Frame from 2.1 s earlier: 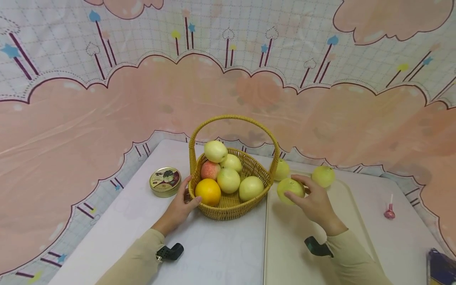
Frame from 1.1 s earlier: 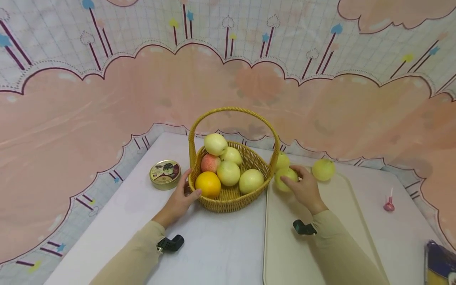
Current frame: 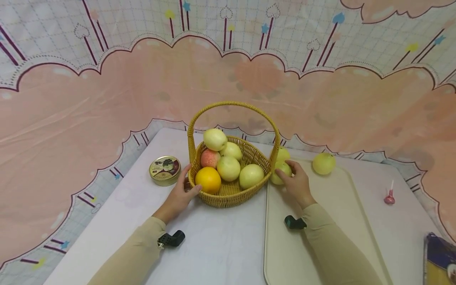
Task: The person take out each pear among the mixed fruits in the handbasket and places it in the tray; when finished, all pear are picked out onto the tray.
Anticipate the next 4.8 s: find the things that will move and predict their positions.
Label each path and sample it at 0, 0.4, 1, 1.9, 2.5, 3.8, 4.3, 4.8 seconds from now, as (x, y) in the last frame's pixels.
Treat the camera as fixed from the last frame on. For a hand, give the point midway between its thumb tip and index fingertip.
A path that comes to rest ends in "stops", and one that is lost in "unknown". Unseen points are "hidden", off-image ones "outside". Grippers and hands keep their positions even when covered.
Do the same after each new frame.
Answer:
right hand: (277, 166) (279, 165) (282, 170) (239, 167) (227, 162) (222, 165) stops

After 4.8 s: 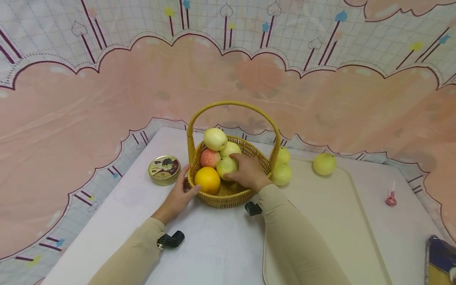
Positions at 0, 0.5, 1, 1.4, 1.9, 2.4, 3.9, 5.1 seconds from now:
round yellow-green pear: (227, 168) (227, 169) (227, 165) (233, 161) (244, 169) (274, 188) (323, 189) (326, 181)
right hand: (222, 165) (223, 167) (224, 165) (229, 161) (240, 170) (271, 188) (321, 186) (325, 179)

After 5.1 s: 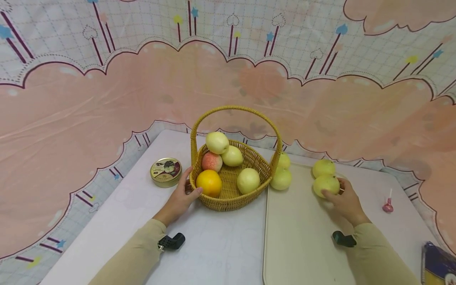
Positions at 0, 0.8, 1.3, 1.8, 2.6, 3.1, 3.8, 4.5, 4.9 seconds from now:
round pale green pear: (249, 180) (249, 180) (249, 180) (249, 180) (249, 180) (249, 180) (247, 179) (236, 178) (235, 179)
right hand: (324, 184) (326, 184) (340, 175) (321, 172) (271, 175) (250, 172) (239, 171) (233, 175) (230, 176)

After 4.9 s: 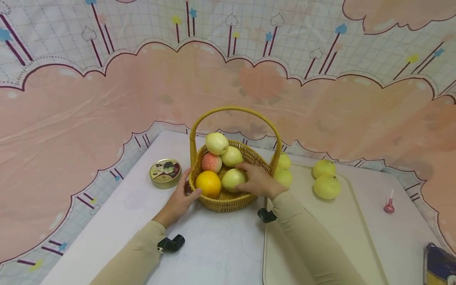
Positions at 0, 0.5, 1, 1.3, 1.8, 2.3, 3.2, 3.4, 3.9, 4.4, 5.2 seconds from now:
round pale green pear: (234, 180) (232, 181) (231, 183) (230, 183) (230, 183) (232, 180) (241, 176) (245, 176) (258, 186) (279, 199) (284, 204)
right hand: (230, 177) (226, 178) (224, 180) (224, 181) (223, 182) (224, 178) (231, 173) (235, 174) (250, 184) (270, 196) (278, 200)

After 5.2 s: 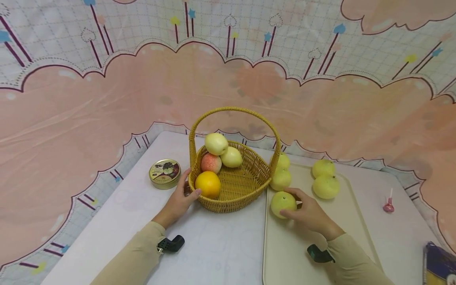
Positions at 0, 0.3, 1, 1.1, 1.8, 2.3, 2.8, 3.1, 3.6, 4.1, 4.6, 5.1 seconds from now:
right hand: (277, 200) (278, 199) (280, 196) (279, 196) (277, 195) (277, 194) (278, 194) (278, 193) (281, 186) (262, 180) (232, 163) (218, 149)

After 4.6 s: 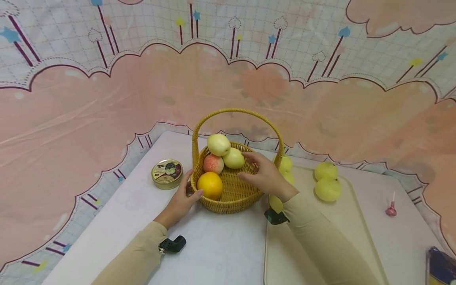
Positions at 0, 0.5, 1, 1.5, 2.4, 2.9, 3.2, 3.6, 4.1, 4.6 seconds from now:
oval pale yellow pear: (219, 145) (219, 145) (218, 144) (218, 144) (217, 144) (214, 146) (213, 148) (213, 151) (215, 154) (216, 158)
right hand: (235, 164) (221, 150) (215, 145) (213, 144) (211, 139) (209, 140) (207, 143) (208, 146) (210, 148) (209, 152)

